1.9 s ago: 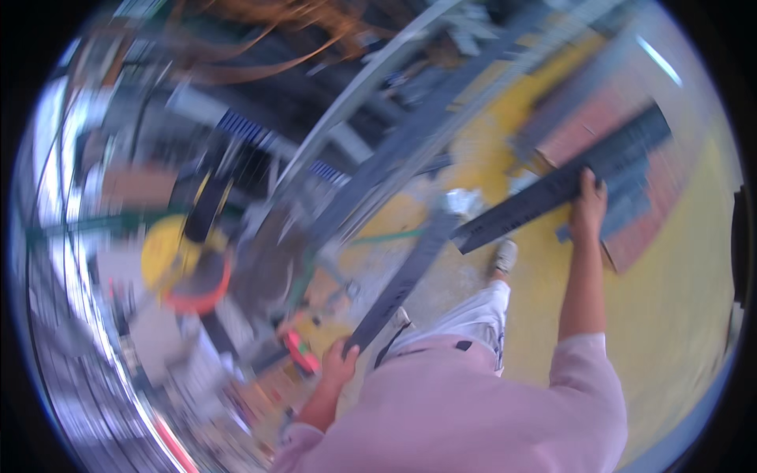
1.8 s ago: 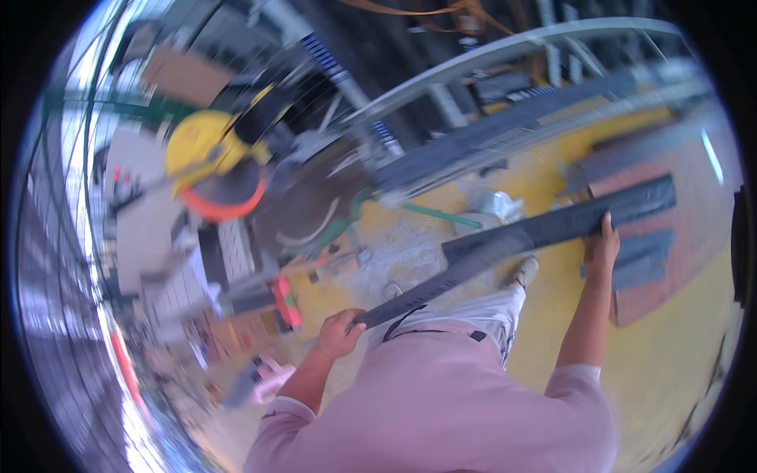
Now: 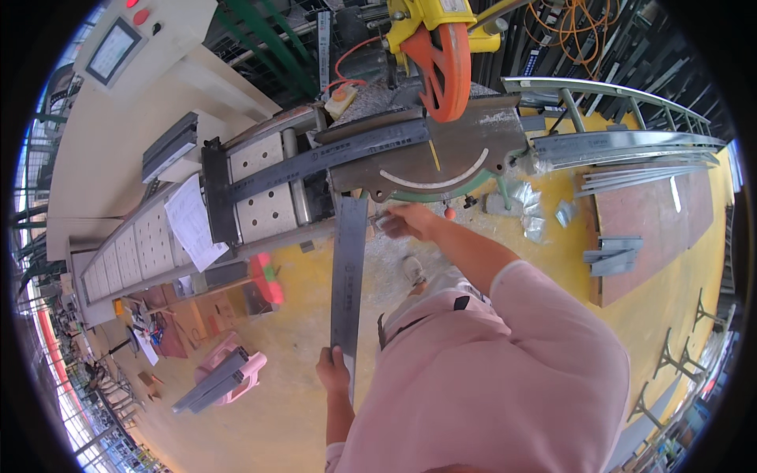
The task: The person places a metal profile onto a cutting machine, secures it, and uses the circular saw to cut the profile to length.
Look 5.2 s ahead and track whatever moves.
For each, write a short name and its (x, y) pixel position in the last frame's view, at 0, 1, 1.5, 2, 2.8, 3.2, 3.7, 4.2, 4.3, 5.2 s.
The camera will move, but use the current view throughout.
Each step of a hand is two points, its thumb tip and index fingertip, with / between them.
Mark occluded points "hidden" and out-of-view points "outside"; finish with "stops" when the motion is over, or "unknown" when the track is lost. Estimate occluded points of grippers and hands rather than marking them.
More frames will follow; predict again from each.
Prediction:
grey metal profile: (348, 286) (425, 252) (511, 243) (538, 255) (610, 192) (611, 134) (605, 141) stops
dark grey metal profile: (612, 255) (612, 255) (612, 255) (623, 247) (683, 248) (696, 248) (720, 246) (611, 287) (606, 295) (359, 170)
left hand: (337, 346)/(336, 356) (388, 290)/(377, 296) (487, 275)/(472, 275) (547, 271)/(541, 279) (607, 208)/(595, 208) (596, 130)/(585, 128) (633, 185)/(627, 169) (531, 284)/(546, 244) (494, 282)/(509, 243) (263, 225)/(251, 201)
right hand: (391, 207)/(385, 216) (502, 281)/(500, 279) (553, 283)/(548, 285) (573, 248)/(576, 264) (613, 283)/(610, 269) (625, 298)/(622, 287) (634, 287)/(635, 269) (582, 284)/(568, 266) (585, 264)/(572, 254) (425, 166)/(418, 174)

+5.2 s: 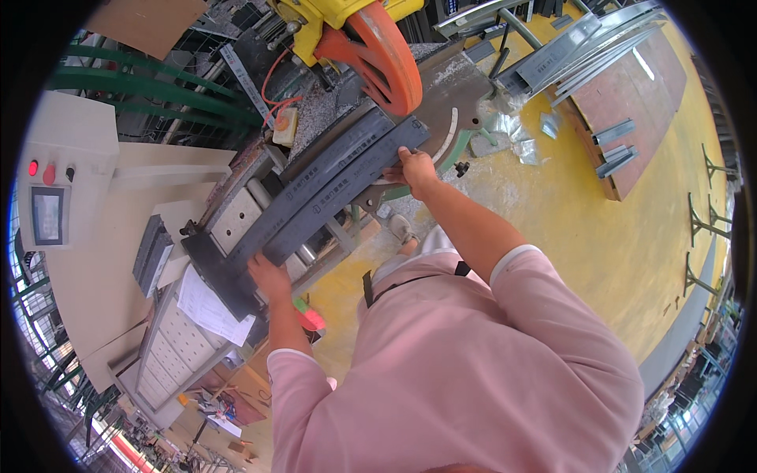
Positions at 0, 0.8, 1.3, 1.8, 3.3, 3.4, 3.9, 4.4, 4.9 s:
dark grey metal profile: (307, 183) (279, 210) (280, 222) (285, 247) (278, 250) (280, 248) (301, 188) (307, 181) (311, 180)
dark grey metal profile: (338, 195) (299, 229) (294, 248) (296, 279) (267, 272) (268, 270) (298, 197) (305, 183) (313, 180)
left hand: (281, 264)/(260, 249) (320, 225)/(328, 222) (327, 228)/(326, 224) (307, 245)/(309, 224) (309, 229)/(319, 214) (309, 226)/(318, 214) (275, 204)/(289, 200) (275, 214)/(296, 221) (336, 158)/(351, 169)
right hand: (401, 148)/(398, 157) (303, 208)/(290, 202) (301, 206)/(286, 194) (310, 216)/(313, 217) (311, 222)/(305, 210) (319, 227)/(311, 214) (385, 144)/(385, 163) (374, 133)/(373, 160) (391, 141)/(391, 140)

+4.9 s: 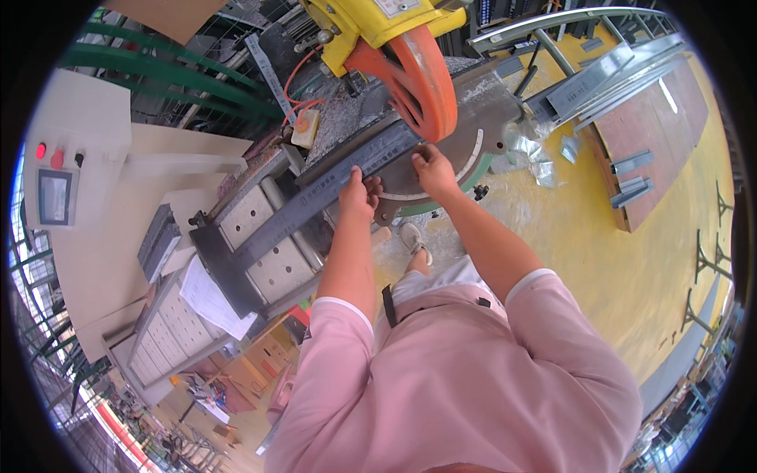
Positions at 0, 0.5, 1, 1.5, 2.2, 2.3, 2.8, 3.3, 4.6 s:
dark grey metal profile: (329, 189) (323, 193) (327, 187) (324, 190) (317, 190) (317, 190) (316, 189) (319, 189) (326, 239)
dark grey metal profile: (332, 193) (328, 193) (331, 190) (329, 192) (322, 191) (322, 191) (321, 190) (323, 191) (330, 246)
yellow and orange circular saw head: (393, 45) (393, 45) (393, 45) (393, 45) (416, 130) (416, 128) (425, 119) (424, 113) (377, 32)
left hand: (356, 167)/(370, 179) (356, 168)/(370, 178) (347, 171)/(360, 182) (347, 169)/(359, 181) (346, 166)/(362, 176) (343, 165)/(360, 174) (344, 163)/(358, 172) (342, 166)/(352, 173) (303, 263)/(306, 254)
right hand: (414, 156)/(414, 154) (428, 149)/(427, 134) (436, 140)/(435, 133) (518, 59)/(497, 56) (548, 220)/(553, 248) (548, 220)/(552, 247) (537, 230)/(541, 248) (522, 237)/(523, 246) (471, 149)/(463, 132)

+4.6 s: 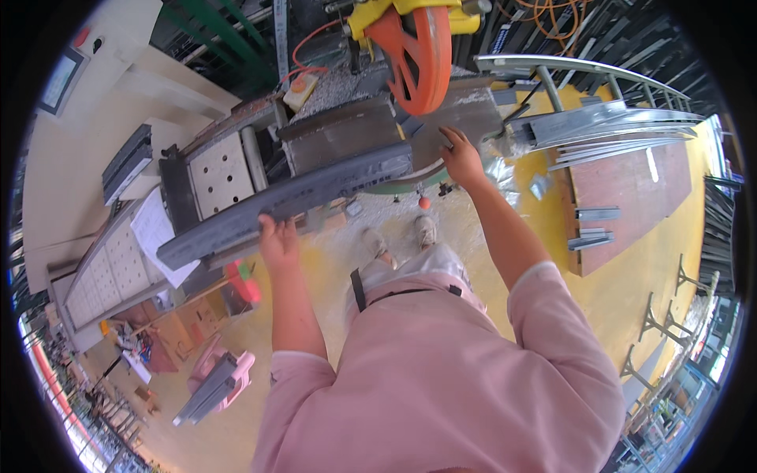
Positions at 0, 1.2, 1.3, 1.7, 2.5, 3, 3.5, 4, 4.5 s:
dark grey metal profile: (287, 199) (261, 375) (268, 365) (281, 339) (197, 326) (151, 301) (141, 274) (142, 278) (140, 271)
dark grey metal profile: (290, 206) (269, 384) (276, 375) (286, 346) (195, 331) (150, 304) (141, 276) stops
left hand: (259, 216)/(265, 209) (248, 366)/(235, 340) (247, 366)/(236, 341) (247, 337)/(249, 322) (207, 303)/(208, 305) (166, 296)/(159, 308) (155, 270)/(145, 281) (147, 275)/(147, 283) (208, 292)/(206, 285)
right hand: (445, 146)/(442, 129) (342, 380)/(286, 355) (358, 344)/(309, 310) (390, 274)/(378, 241) (299, 288)/(292, 273) (388, 254)/(391, 247) (410, 276)/(411, 273) (389, 269)/(391, 264) (380, 260)/(382, 257)

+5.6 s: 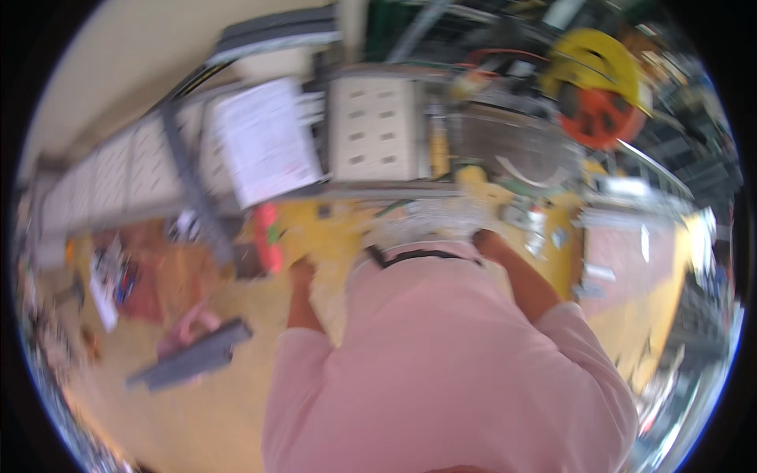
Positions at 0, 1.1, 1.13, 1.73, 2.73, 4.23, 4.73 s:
grey metal profile: hidden (620, 196) (621, 197) (613, 198) (575, 199) (455, 128) (453, 128)
yellow and orange circular saw head: (595, 89) (595, 89) (595, 89) (595, 89) (595, 89) (595, 89) (593, 125)
left hand: (311, 261)/(310, 262) (460, 237)/(450, 240) (470, 235)/(460, 238) (549, 213)/(541, 210) (597, 231)/(594, 215) (480, 133)/(481, 146) (485, 134)/(484, 146)
right hand: (476, 251)/(478, 246) (600, 193)/(598, 203) (601, 191)/(599, 202) (578, 204)/(573, 201) (562, 239)/(562, 230) (700, 166)/(684, 142) (661, 224)/(646, 231)

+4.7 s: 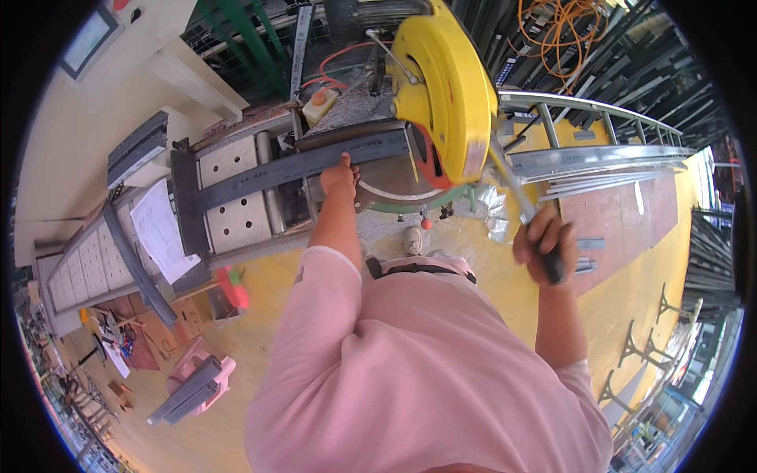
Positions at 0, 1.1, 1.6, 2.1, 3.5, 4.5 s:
grey metal profile: (303, 166) (331, 198) (302, 252) (154, 300) (141, 257) (141, 257)
yellow and orange circular saw head: (447, 101) (437, 50) stops
long grey metal profile: (603, 157) (603, 157) (603, 157) (603, 157) (598, 163) (494, 136)
left hand: (348, 153)/(352, 165) (346, 206)/(343, 200) (309, 270)/(297, 249) (198, 299)/(187, 298) (261, 286)/(252, 282) (372, 186)/(373, 188)
right hand: (579, 226)/(550, 243) (607, 51)/(601, 27) (446, 221)/(422, 232) (248, 334)/(242, 325) (520, 174)/(515, 176) (515, 139)/(511, 142)

